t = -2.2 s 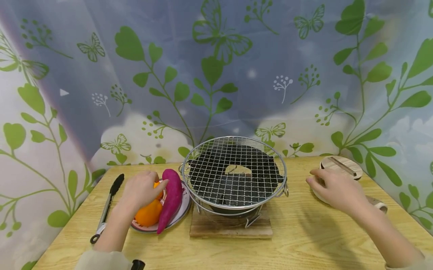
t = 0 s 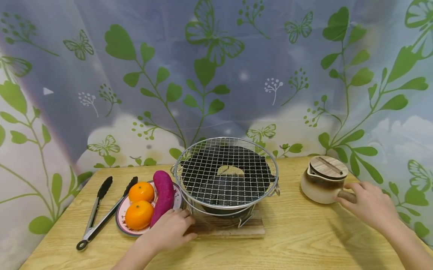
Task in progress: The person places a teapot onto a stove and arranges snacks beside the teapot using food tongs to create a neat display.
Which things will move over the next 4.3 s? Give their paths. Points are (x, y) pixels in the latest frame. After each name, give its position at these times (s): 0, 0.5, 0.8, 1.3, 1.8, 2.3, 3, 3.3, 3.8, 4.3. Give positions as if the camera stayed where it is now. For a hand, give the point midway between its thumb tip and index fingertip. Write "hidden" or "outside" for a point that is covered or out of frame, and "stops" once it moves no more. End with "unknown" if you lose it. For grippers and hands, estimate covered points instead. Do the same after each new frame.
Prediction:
right hand: (335, 190) (345, 195) (343, 197) (343, 196) (342, 198) (341, 199) (334, 197) (331, 200) stops

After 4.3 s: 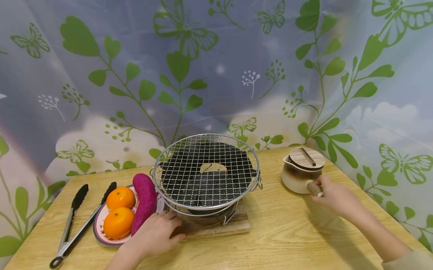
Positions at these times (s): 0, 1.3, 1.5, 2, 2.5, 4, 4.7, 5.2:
ceramic teapot with wooden lid and side handle: (302, 171) (303, 170) (302, 170) (300, 169) (299, 167) (286, 127) (255, 122) (241, 128)
right hand: (310, 190) (312, 190) (314, 189) (314, 187) (314, 186) (309, 153) (282, 142) (267, 146)

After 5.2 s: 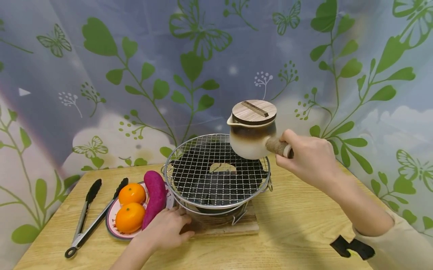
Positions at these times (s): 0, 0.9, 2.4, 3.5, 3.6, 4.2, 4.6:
left hand: (193, 224) (193, 224) (194, 224) (194, 224) (193, 224) (192, 222) (178, 214)
right hand: (279, 148) (271, 152) (277, 153) (290, 182) (288, 184) (264, 213) (248, 232)

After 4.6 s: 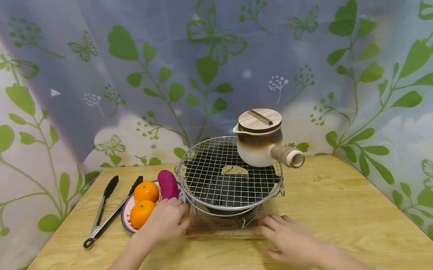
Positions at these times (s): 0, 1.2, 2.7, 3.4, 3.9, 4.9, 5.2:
metal tongs with black tips: (111, 211) (111, 211) (111, 211) (111, 203) (108, 206) (100, 210) (100, 209)
left hand: (189, 213) (125, 193) (120, 204) (120, 207) (117, 210) (115, 211) (113, 211)

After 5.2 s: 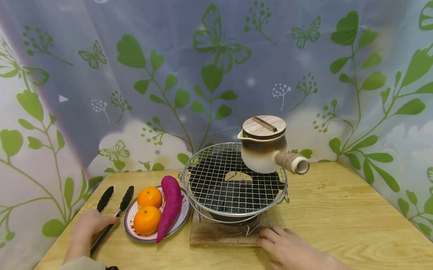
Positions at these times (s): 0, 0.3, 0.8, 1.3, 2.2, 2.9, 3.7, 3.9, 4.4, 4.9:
metal tongs with black tips: (108, 213) (106, 213) (108, 213) (109, 211) (117, 211) (123, 210) (124, 208) (123, 208) (124, 209) (127, 209)
left hand: (116, 215) (113, 213) (115, 209) (116, 209) (125, 209) (129, 211) stops

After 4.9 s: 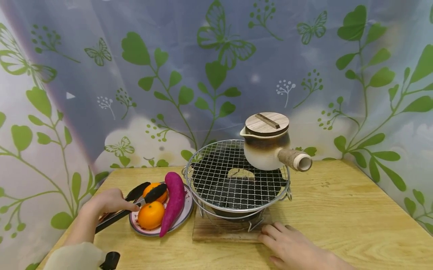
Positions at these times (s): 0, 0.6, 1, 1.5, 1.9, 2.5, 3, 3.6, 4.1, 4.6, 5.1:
metal tongs with black tips: (131, 204) (128, 203) (125, 199) (125, 194) (128, 188) (135, 176) (145, 169) (174, 178) (200, 179) (220, 182) (225, 182)
orange: (155, 193) (154, 190) (154, 182) (157, 175) (163, 169) (175, 158) (187, 154) (221, 165) (244, 172) (264, 180) (266, 179)
left hand: (135, 205) (134, 206) (133, 200) (134, 189) (139, 182) (146, 172) (156, 166) (184, 174) (204, 175) (221, 178) (225, 178)

